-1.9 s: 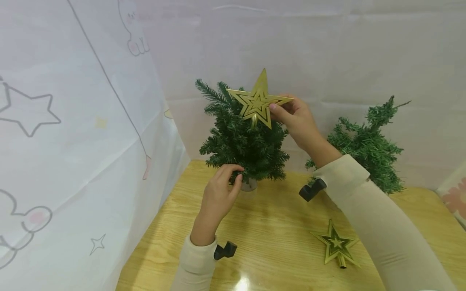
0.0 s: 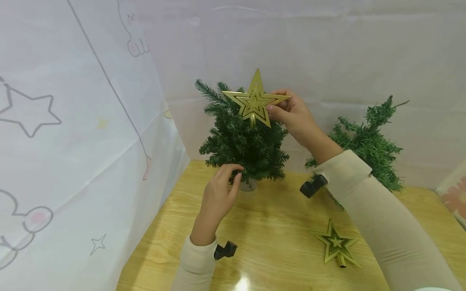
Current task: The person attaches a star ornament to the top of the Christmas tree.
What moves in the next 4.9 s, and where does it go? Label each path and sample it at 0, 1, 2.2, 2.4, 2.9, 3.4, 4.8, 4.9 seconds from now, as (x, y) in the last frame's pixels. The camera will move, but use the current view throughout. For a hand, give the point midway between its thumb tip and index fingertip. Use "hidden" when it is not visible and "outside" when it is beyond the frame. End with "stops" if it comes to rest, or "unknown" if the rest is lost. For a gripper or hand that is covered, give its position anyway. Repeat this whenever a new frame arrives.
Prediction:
right hand: (262, 103) (263, 102) (263, 103) (262, 104) (263, 104) (263, 104) (275, 112) (280, 113)

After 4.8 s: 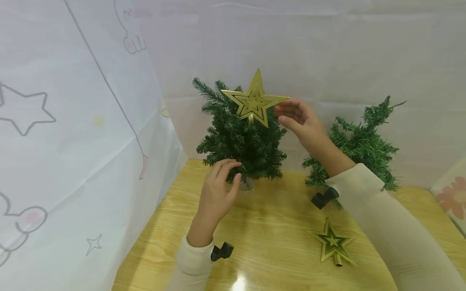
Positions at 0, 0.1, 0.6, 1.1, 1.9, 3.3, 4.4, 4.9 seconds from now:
left hand: (234, 169) (234, 168) (253, 180) (278, 185) (297, 185) (308, 173) (309, 169) (309, 168)
right hand: (273, 111) (278, 112) (293, 121) (308, 135) (335, 156) (350, 185) (343, 200) (338, 212)

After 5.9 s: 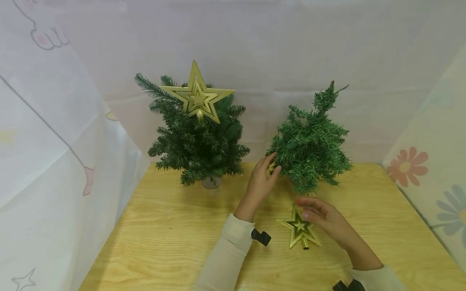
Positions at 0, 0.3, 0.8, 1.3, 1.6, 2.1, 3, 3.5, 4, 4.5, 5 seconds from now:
right hand: (295, 206) (294, 209) (293, 218) (295, 223) (294, 225) (294, 225) (295, 219) stops

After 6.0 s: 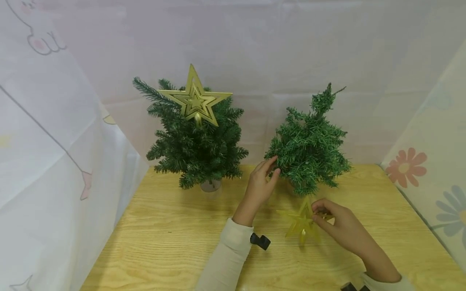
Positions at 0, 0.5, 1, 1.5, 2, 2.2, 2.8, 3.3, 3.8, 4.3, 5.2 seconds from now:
gold star tree topper: (304, 220) (303, 218) (304, 216) (305, 210) (308, 204) (308, 203) (309, 200) (310, 198) (312, 194) (316, 181) (322, 166)
right hand: (304, 214) (305, 211) (307, 209) (311, 205) (317, 202) (318, 201) (321, 198) (321, 197) (323, 193) (328, 181) (334, 166)

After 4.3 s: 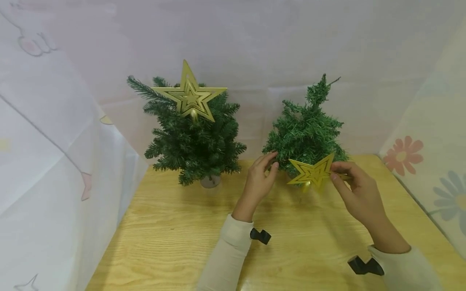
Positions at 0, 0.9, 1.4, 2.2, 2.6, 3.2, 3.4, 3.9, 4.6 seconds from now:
gold star tree topper: (313, 173) (319, 158) (320, 155) (325, 148) (325, 143) (324, 135) (324, 132) (323, 128) (325, 117)
right hand: (325, 172) (331, 157) (332, 154) (338, 146) (339, 143) (337, 134) (338, 131) (336, 127) (338, 114)

